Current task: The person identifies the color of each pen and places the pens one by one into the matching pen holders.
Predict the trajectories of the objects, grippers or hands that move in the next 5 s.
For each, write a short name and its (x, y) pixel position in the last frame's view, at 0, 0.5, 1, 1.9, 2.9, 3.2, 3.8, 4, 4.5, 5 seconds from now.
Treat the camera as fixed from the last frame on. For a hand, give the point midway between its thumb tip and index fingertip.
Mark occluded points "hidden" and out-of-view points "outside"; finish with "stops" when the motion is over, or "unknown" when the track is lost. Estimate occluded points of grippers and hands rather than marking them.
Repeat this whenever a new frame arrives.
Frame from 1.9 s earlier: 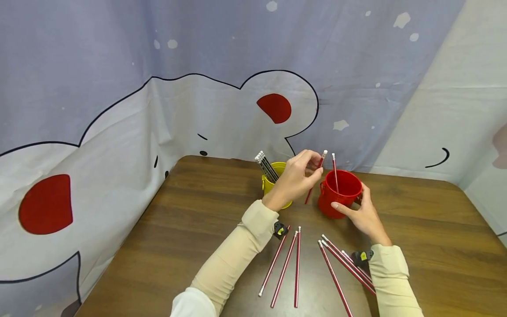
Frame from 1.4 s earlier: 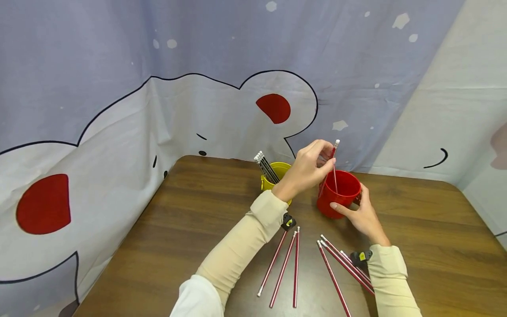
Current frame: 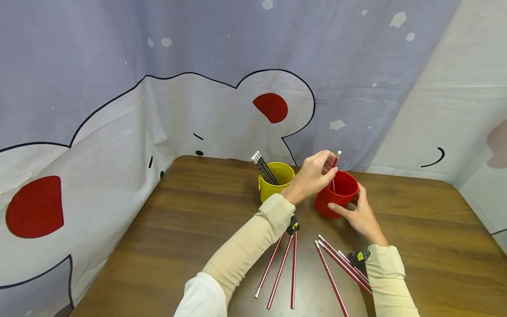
red pencil with white eraser: (271, 262) (271, 262) (271, 262) (271, 262) (268, 257) (270, 254) (274, 249) (274, 249) (273, 248) (278, 238)
left hand: (334, 165) (330, 177) (328, 182) (284, 221) (279, 237) (277, 233) (275, 231) (276, 231) (279, 228) (280, 221)

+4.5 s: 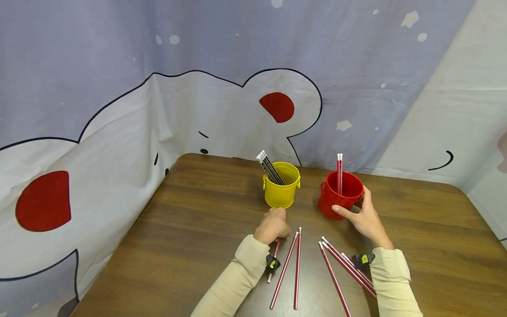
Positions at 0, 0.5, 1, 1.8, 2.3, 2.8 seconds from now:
red pencil with white eraser: (276, 248) (283, 239) (288, 219) (298, 202) (309, 190) (321, 165)
left hand: (283, 228) (284, 221) (289, 204) (296, 194) (309, 180) (321, 156)

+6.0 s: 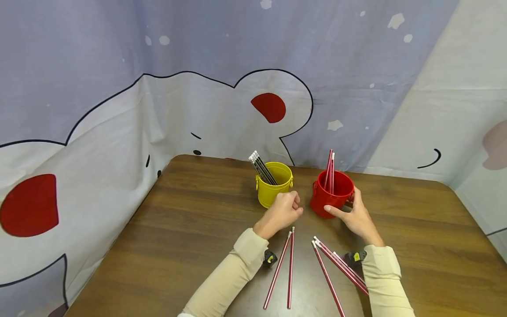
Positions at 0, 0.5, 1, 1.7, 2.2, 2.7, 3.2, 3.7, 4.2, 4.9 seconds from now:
red pencil with white eraser: (277, 270) (277, 270) (277, 270) (273, 266) (272, 260) (273, 245) (277, 232) (282, 217) (283, 206) (289, 199)
left hand: (298, 205) (285, 231) (281, 243) (284, 239) (282, 234) (279, 222) (283, 208) (285, 197) (285, 191) (291, 184)

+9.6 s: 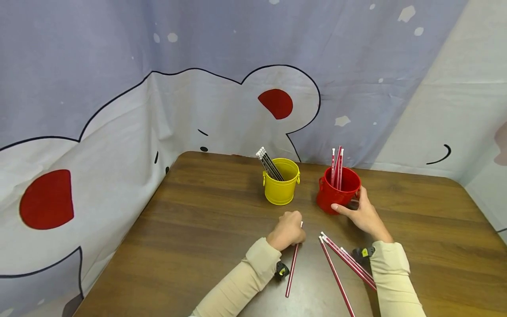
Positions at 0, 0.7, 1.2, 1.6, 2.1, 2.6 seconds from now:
red pencil with white eraser: (295, 259) (294, 249) (294, 235) (302, 216) (306, 207) (310, 204)
left hand: (297, 233) (299, 229) (299, 214) (305, 200) (308, 194) (312, 193)

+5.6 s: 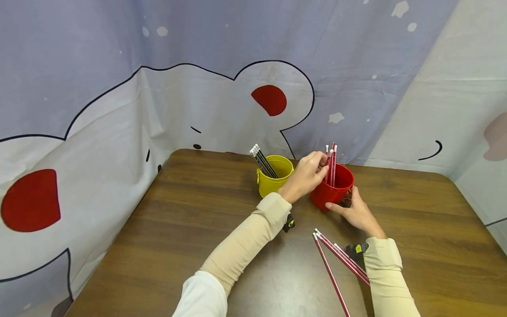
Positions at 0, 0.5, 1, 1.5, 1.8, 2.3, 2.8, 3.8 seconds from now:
red pencil with white eraser: (331, 274) (331, 274) (331, 274) (331, 274) (331, 274) (332, 275) (308, 275) (303, 272)
left hand: (325, 164) (321, 171) (316, 186) (314, 232) (315, 243) stops

